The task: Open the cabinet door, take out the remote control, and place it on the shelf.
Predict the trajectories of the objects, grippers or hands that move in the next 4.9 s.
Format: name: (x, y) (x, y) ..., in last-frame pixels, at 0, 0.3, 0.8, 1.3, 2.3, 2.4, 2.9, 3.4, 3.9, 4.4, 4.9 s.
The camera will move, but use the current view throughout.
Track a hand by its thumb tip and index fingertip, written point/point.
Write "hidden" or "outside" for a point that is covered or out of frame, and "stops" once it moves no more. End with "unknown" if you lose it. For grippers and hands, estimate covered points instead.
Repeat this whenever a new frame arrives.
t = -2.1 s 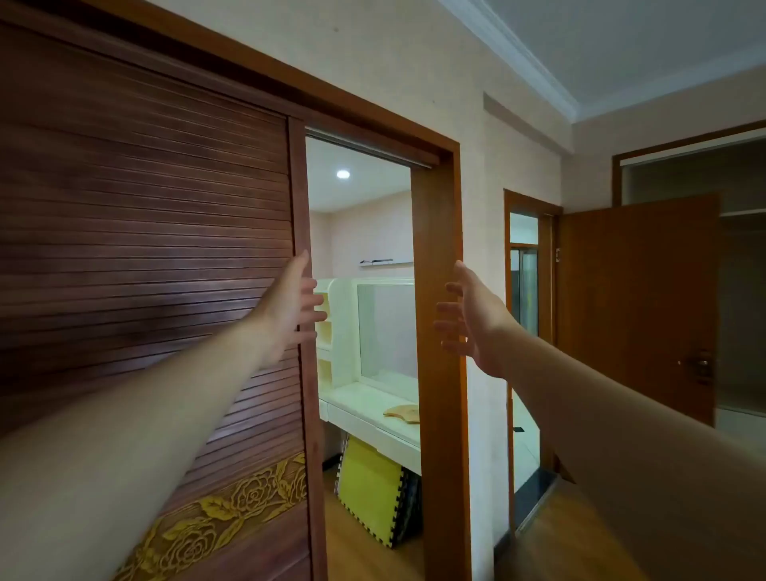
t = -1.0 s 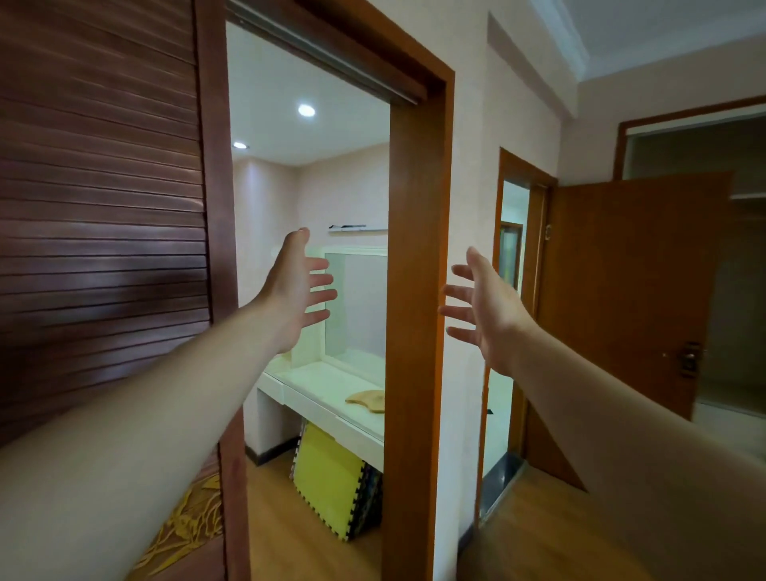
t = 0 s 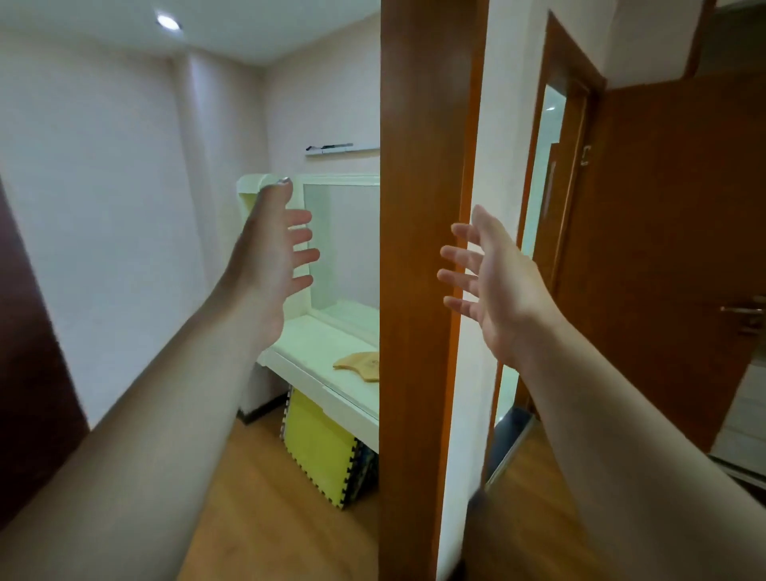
left hand: (287, 187)/(317, 212) (342, 213)/(356, 231) (288, 246)/(300, 255) (218, 249)/(230, 255) (98, 245)/(106, 251) (80, 242)/(86, 248) outside outside outside outside outside
right hand: (474, 208)/(452, 221) (471, 228)/(448, 237) (388, 245)/(371, 255) (318, 240)/(306, 248) (172, 233)/(159, 239) (154, 232)/(142, 237) (68, 226)/(54, 232) outside outside outside outside

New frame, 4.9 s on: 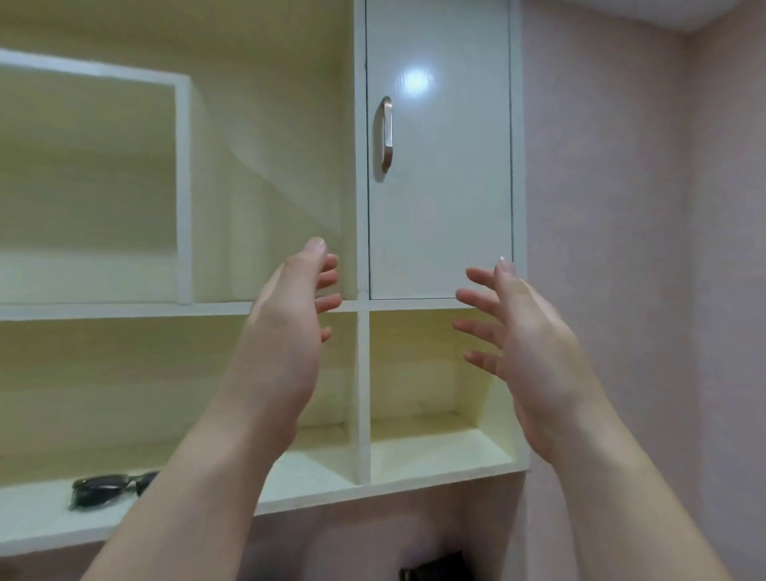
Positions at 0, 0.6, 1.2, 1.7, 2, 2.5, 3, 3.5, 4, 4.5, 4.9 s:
white cabinet door with metal handle: (439, 146) (439, 146) (439, 146) (444, 152) (446, 150) (458, 142) (490, 126) (587, 124) (582, 123) (578, 129) (578, 129)
left hand: (304, 240)/(344, 256) (344, 122)/(366, 157) (329, 88)/(350, 129) (321, 78)/(345, 122) (323, 62)/(349, 112) (340, 59)/(370, 110) (385, 45)/(415, 101) outside/(526, 65) outside/(526, 55) outside/(483, 70) outside/(439, 58)
right hand: (506, 259)/(465, 265) (449, 126)/(419, 141) (426, 93)/(397, 126) (415, 89)/(385, 132) (420, 77)/(397, 124) (461, 44)/(429, 103) outside/(499, 69) (715, 6)/(636, 66) (700, 31)/(639, 71) outside outside/(562, 32)

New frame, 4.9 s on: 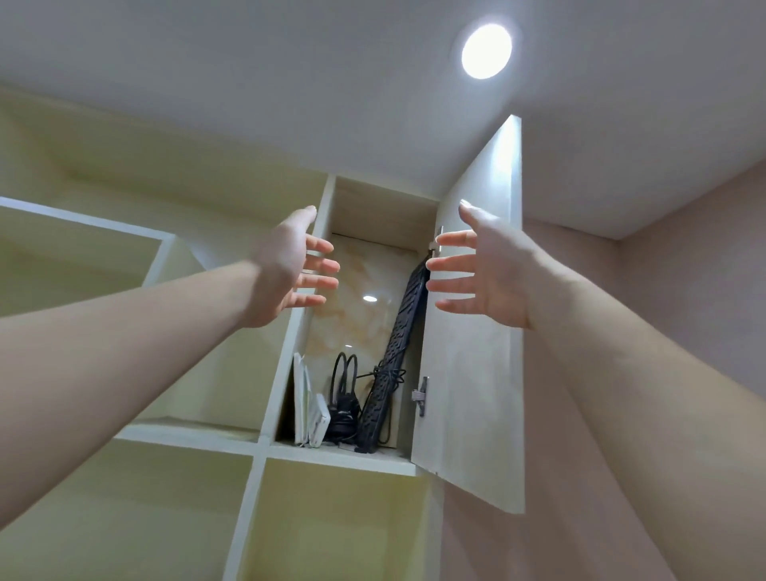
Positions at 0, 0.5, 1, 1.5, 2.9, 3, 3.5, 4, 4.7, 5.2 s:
left hand: (310, 210)/(335, 253) (282, 255)/(307, 291) (282, 291)/(303, 326) (308, 319)/(324, 351) (311, 353)/(320, 395) (310, 352)/(320, 396) (317, 412)/(328, 406) (314, 462)/(320, 420) (304, 451)/(313, 397) (286, 435)/(291, 381)
right hand: (458, 208)/(433, 246) (393, 271)/(386, 302) (366, 321)/(359, 347) (367, 348)/(351, 377) (361, 376)/(337, 409) (362, 377)/(338, 409) (361, 383)/(339, 413) (365, 388)/(342, 416) (364, 394)/(342, 416) (359, 392)/(335, 414)

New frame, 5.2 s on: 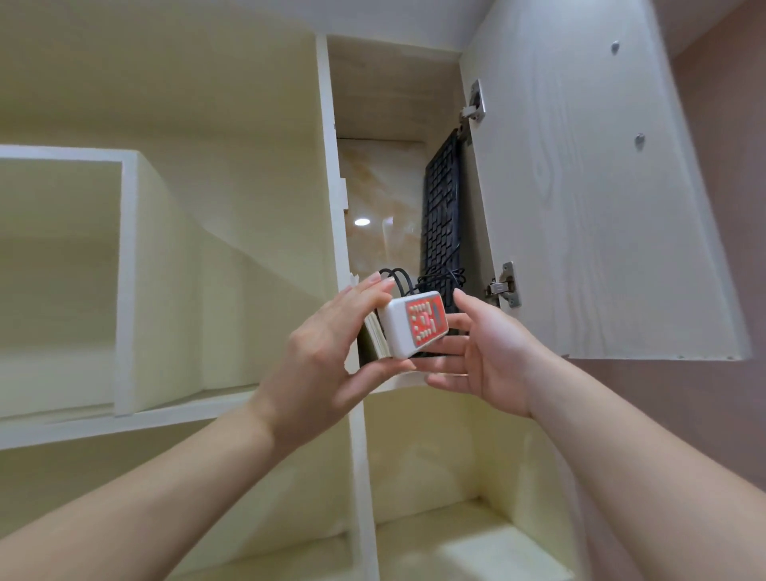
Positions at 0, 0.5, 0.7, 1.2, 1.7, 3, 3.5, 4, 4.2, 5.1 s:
white and orange remote control: (414, 322) (391, 353) (392, 364) (429, 386) (447, 467) hidden hidden hidden hidden outside
left hand: (404, 358)/(384, 295) (341, 390)/(331, 321) (337, 396)/(331, 329) (380, 427)/(374, 349) (425, 545)/(386, 458) unknown
right hand: (455, 293)/(427, 327) (433, 312)/(417, 379) (425, 324)/(425, 397) (461, 348)/(472, 412) (514, 403)/(494, 487) unknown

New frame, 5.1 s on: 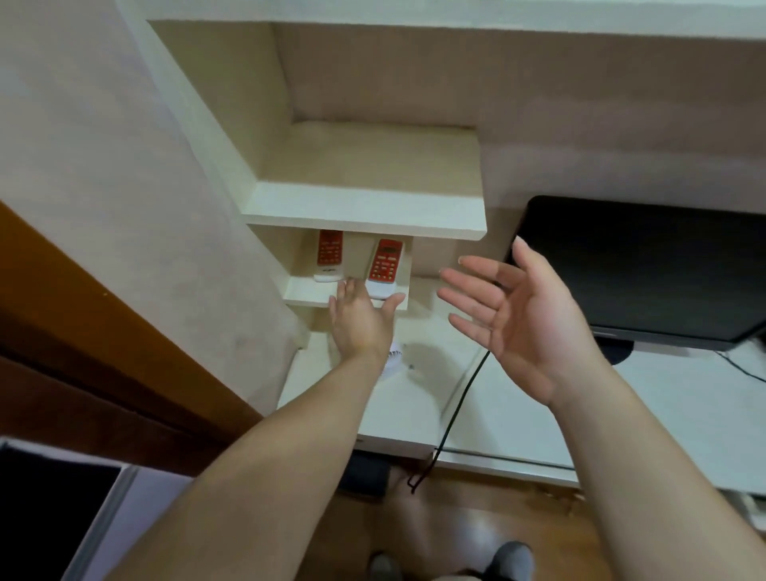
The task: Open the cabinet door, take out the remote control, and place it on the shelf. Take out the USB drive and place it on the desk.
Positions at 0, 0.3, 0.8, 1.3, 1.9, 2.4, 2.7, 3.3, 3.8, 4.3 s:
left hand: (399, 292)/(360, 286) (389, 290)/(365, 292) (384, 277)/(366, 289) (376, 314)/(359, 314) (537, 399)/(529, 400) outside outside unknown
right hand: (516, 242)/(462, 261) (509, 248)/(457, 267) (552, 268)/(495, 282) (580, 283)/(517, 300) outside outside outside unknown

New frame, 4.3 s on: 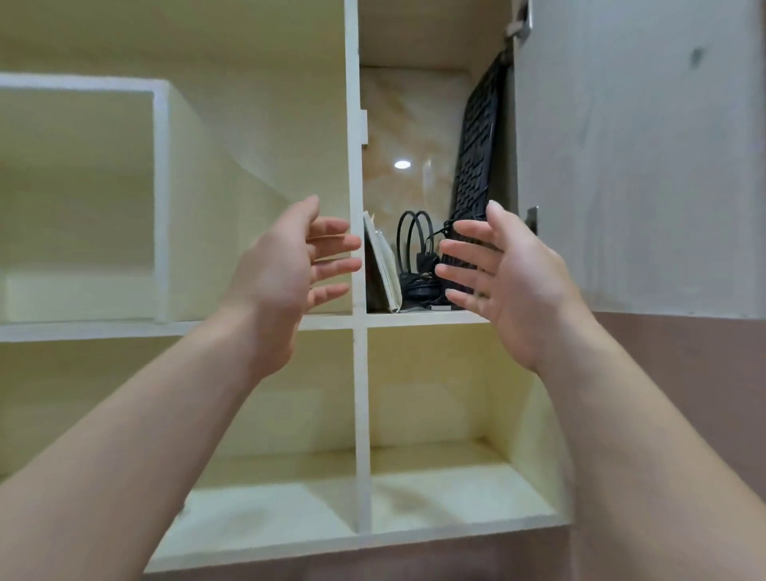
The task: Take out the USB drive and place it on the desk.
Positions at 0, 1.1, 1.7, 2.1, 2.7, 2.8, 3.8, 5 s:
silver and black USB drive with strap: (444, 308) (444, 308) (444, 308) (444, 308) (434, 307) (433, 308) (430, 272) (500, 521)
left hand: (305, 200)/(347, 229) (325, 171)/(365, 207) (341, 194)/(377, 225) (379, 207)/(411, 236) (359, 206)/(393, 233) (359, 205)/(393, 233) (351, 205)/(389, 233) (285, 324)/(364, 352)
right hand: (487, 208)/(451, 229) (433, 188)/(420, 226) (429, 185)/(435, 222) (439, 239)/(440, 284) (426, 306)/(423, 303) (431, 308)/(425, 303) (424, 266)/(418, 269) (465, 422)/(445, 431)

